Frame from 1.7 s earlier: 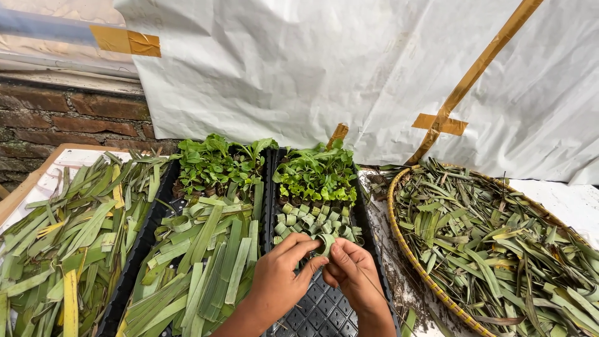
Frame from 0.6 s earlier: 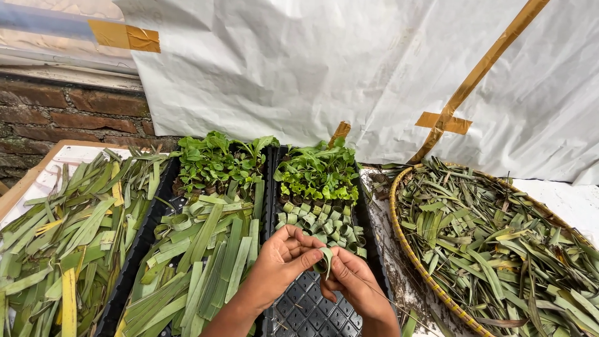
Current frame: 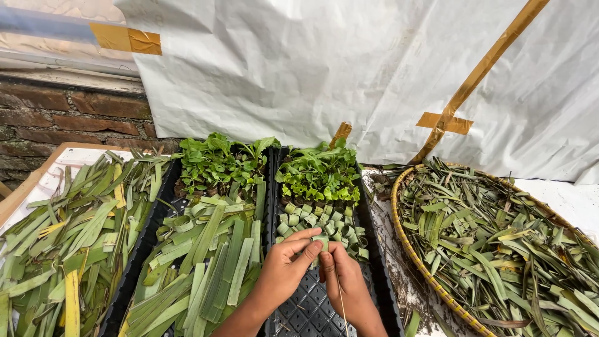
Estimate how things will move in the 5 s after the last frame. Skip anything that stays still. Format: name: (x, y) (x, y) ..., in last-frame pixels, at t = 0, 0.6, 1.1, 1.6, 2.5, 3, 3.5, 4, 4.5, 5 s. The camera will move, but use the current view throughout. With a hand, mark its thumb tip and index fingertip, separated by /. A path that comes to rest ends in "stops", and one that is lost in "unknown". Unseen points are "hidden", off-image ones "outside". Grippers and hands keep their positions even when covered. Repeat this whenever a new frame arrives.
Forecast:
small rolled green leaf strip: (320, 243) (310, 243) (309, 228) (305, 231) (305, 239) (308, 237) (321, 237) (319, 233) (317, 239) (312, 246)
long thin wooden skewer: (343, 304) (396, 282) hidden hidden hidden hidden (368, 214) (349, 229) (331, 243) (315, 252)
left hand: (319, 245)/(327, 240) (308, 233)/(314, 219) (308, 218)/(315, 210) (302, 224)/(308, 224) (305, 230)/(314, 228) (309, 234)/(311, 232) (322, 253)/(319, 250) (318, 252)/(319, 246) (317, 250)/(318, 244) (313, 243)/(314, 239)
right hand: (323, 254)/(319, 265) (348, 246)/(334, 238) (317, 237)/(311, 238) (303, 240)/(308, 240) (310, 246)/(304, 235) (310, 244)/(309, 237) (327, 231)/(327, 241) (319, 239)/(318, 237) (320, 242)/(319, 244) (324, 249)/(310, 245)

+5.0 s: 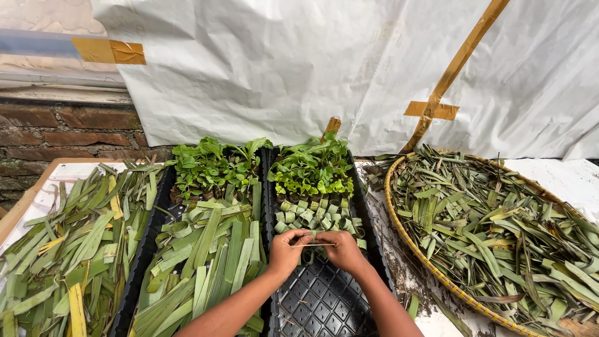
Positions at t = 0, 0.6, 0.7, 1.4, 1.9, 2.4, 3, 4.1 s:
long thin wooden skewer: (314, 245) (327, 242) (329, 240) (327, 244) (321, 243) (321, 253) hidden (359, 214)
left hand: (311, 237)/(312, 233) (314, 238)/(306, 230) (314, 237)/(307, 232) (314, 237)/(321, 232) (309, 231)/(318, 237) (316, 237)/(326, 239) (317, 241)/(323, 229) (308, 239)/(306, 244)

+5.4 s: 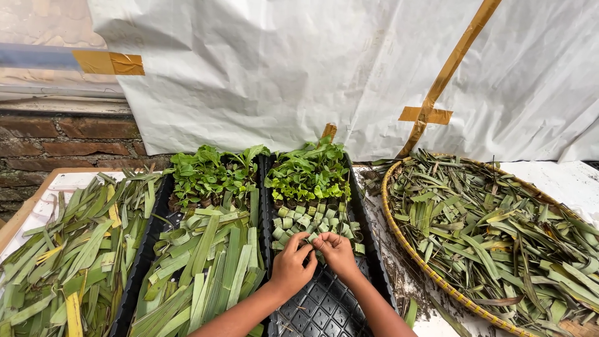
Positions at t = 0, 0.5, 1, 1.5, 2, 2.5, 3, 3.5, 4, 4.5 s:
long thin wooden skewer: hidden hidden hidden hidden (374, 225) (365, 244) (374, 261) (366, 267) (356, 267) (363, 262)
left hand: (314, 253)/(313, 247) (315, 250)/(312, 250) (316, 247)/(312, 253) (314, 244)/(321, 237) (306, 236)/(311, 231) (310, 228)/(316, 225) (315, 230)/(319, 232) (315, 232)/(321, 232) (312, 231)/(317, 233) (317, 238)/(318, 243)
right hand: (313, 239)/(314, 245) (315, 239)/(313, 245) (315, 235)/(316, 250) (313, 239)/(309, 246) (344, 225)/(328, 229) (323, 233)/(325, 231) (322, 234)/(328, 237) (320, 235)/(326, 238) (320, 237)/(324, 242) (327, 240)/(327, 245)

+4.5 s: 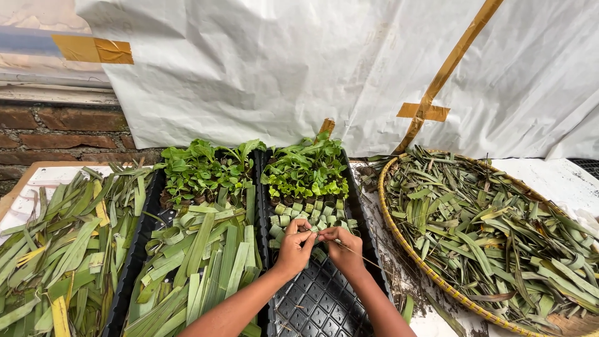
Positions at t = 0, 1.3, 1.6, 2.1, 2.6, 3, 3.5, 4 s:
long thin wooden skewer: (364, 259) (364, 253) (363, 265) (363, 286) (366, 253) (367, 261) (360, 262) (373, 242)
left hand: (316, 235)/(317, 240) (311, 234)/(313, 237) (309, 231)/(315, 229) (315, 236)/(321, 226) (316, 239)/(322, 230) (314, 232)/(315, 229) (310, 229)/(310, 224) (309, 228)/(310, 225)
right hand: (327, 237)/(328, 243) (317, 231)/(326, 238) (323, 236)/(320, 238) (324, 230)/(326, 239) (327, 237)/(327, 240) (324, 232)/(326, 234) (318, 234)/(321, 228) (321, 230)/(323, 225)

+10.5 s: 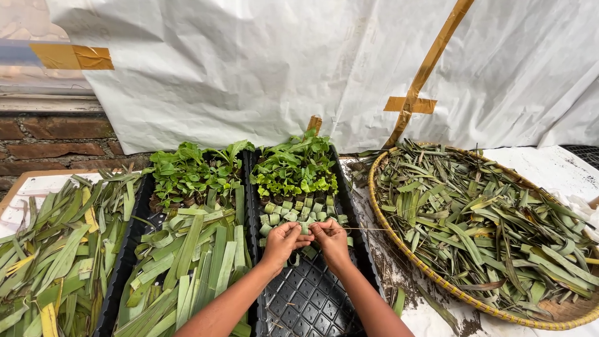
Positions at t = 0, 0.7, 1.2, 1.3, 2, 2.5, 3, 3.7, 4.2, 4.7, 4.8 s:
long thin wooden skewer: (356, 228) (356, 229) (350, 223) (350, 223) (352, 247) (352, 223) stops

